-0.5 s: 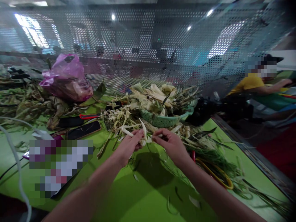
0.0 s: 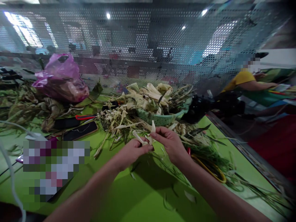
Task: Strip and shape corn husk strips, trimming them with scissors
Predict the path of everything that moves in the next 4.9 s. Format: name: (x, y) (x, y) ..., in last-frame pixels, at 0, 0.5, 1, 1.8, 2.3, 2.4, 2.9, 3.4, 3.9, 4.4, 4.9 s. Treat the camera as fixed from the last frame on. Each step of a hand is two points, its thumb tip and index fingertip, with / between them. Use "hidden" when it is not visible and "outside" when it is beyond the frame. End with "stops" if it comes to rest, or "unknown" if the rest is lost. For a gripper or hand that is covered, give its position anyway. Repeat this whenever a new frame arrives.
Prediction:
woven bunch of pale corn husk strips: (147, 141) (146, 143) (154, 150) (150, 140) (142, 135) (141, 135) (141, 133) (145, 136) (142, 135) (142, 135) (144, 137)
left hand: (154, 146)/(153, 148) (158, 151)/(155, 151) (160, 152)/(159, 160) (151, 139)/(155, 148) (141, 130)/(146, 136) (140, 129)/(146, 136) (140, 130)/(146, 131) (144, 133)/(150, 133) (146, 135)/(147, 134) (142, 133)/(145, 133) (144, 135)/(145, 140)
right hand: (151, 133)/(155, 138) (147, 138)/(147, 135) (153, 128)/(154, 129) (151, 132)/(153, 136) (148, 137)/(152, 141) (149, 137)/(153, 141) (153, 133)/(154, 130) (148, 142)/(150, 145) (148, 143)/(147, 144) (149, 140)/(149, 138) (150, 139)/(148, 138)

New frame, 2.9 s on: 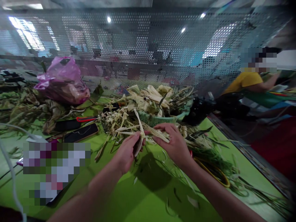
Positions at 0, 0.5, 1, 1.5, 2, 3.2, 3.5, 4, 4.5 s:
woven bunch of pale corn husk strips: (142, 136) (146, 138) (143, 138) (143, 138) (145, 140) (151, 146) (144, 138) stops
left hand: (141, 133)/(147, 134) (145, 135)/(151, 136) (147, 138)/(148, 137) (144, 135)/(146, 135) (145, 138)/(146, 143) (153, 148)/(154, 152) (146, 137)/(147, 142) (145, 137)/(146, 140) (145, 136)/(144, 139)
right hand: (154, 136)/(155, 133) (149, 145)/(151, 148) (149, 145)/(148, 146) (150, 143)/(151, 141) (151, 141)/(149, 141) (152, 138)/(154, 140) (154, 136)/(155, 132) (146, 143)/(147, 147) (148, 141)/(149, 144)

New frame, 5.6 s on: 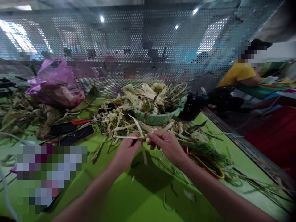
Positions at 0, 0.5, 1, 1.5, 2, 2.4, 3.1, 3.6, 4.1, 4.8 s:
woven bunch of pale corn husk strips: (143, 138) (146, 146) (142, 138) (139, 135) (140, 136) (143, 139) (134, 133) (132, 133) (139, 139) (139, 136)
left hand: (143, 140)/(143, 143) (150, 148)/(150, 152) (140, 134)/(143, 143) (137, 133)/(140, 139) (139, 135)/(139, 137) (142, 137)/(142, 139) (134, 132)/(134, 133) (132, 131)/(133, 135) unknown
right hand: (148, 134)/(148, 142) (146, 139)/(148, 140) (147, 137)/(149, 139) (152, 131)/(151, 129) (142, 140)/(145, 145) (147, 134)/(146, 136) (136, 151)/(138, 149) (139, 145)/(142, 148) (142, 147)/(138, 146) (146, 141)/(142, 139)

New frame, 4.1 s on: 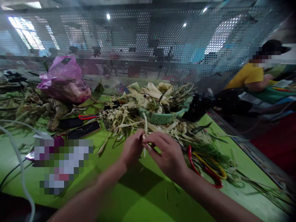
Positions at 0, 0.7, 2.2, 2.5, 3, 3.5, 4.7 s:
right hand: (147, 144)/(143, 142) (151, 139)/(147, 136) (150, 138)/(147, 135) (149, 137)/(150, 136) (152, 134)/(154, 135) (151, 138)/(149, 137) (151, 143)/(145, 142)

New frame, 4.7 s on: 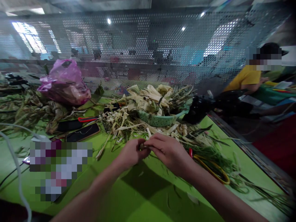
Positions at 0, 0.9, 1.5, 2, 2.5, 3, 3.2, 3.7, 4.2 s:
woven bunch of pale corn husk strips: (144, 144) (135, 133) (134, 134) (142, 137) (146, 140) (149, 142) (148, 147) (156, 155) (141, 138)
left hand: (150, 152)/(151, 151) (135, 128)/(133, 128) (135, 129)/(133, 132) (143, 132)/(142, 137) (147, 136)/(147, 143) (151, 141)/(151, 151) (156, 153)/(153, 155) (163, 163)/(161, 165) (142, 132)/(147, 136)
right hand: (151, 146)/(145, 146) (138, 145)/(134, 143) (142, 152)/(142, 154) (149, 137)/(151, 142) (151, 136)/(151, 137) (153, 134)/(154, 134) (150, 139)/(148, 133) (150, 137)/(150, 136) unknown

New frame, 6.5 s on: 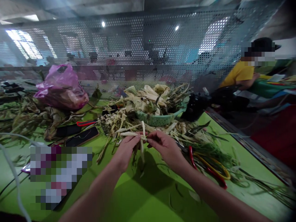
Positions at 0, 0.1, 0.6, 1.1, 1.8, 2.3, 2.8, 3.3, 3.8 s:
woven bunch of pale corn husk strips: (142, 138) (143, 138) (142, 139) (149, 143) (152, 145) (144, 139) (145, 141) (147, 144) (146, 138)
left hand: (142, 135)/(146, 135) (142, 136)/(145, 136) (143, 135)/(142, 140) (150, 142)/(151, 147) (154, 146)/(155, 147) (144, 137)/(145, 140) (152, 145)/(152, 147) (163, 154)/(161, 154) (145, 137)/(146, 136)
right hand: (148, 139)/(147, 140) (150, 139)/(149, 140) (150, 138)/(151, 141) (151, 138)/(151, 140) (153, 134)/(155, 138) (150, 140)/(153, 144) (150, 140)/(148, 137) (148, 143)/(149, 145) (152, 136)/(152, 136)

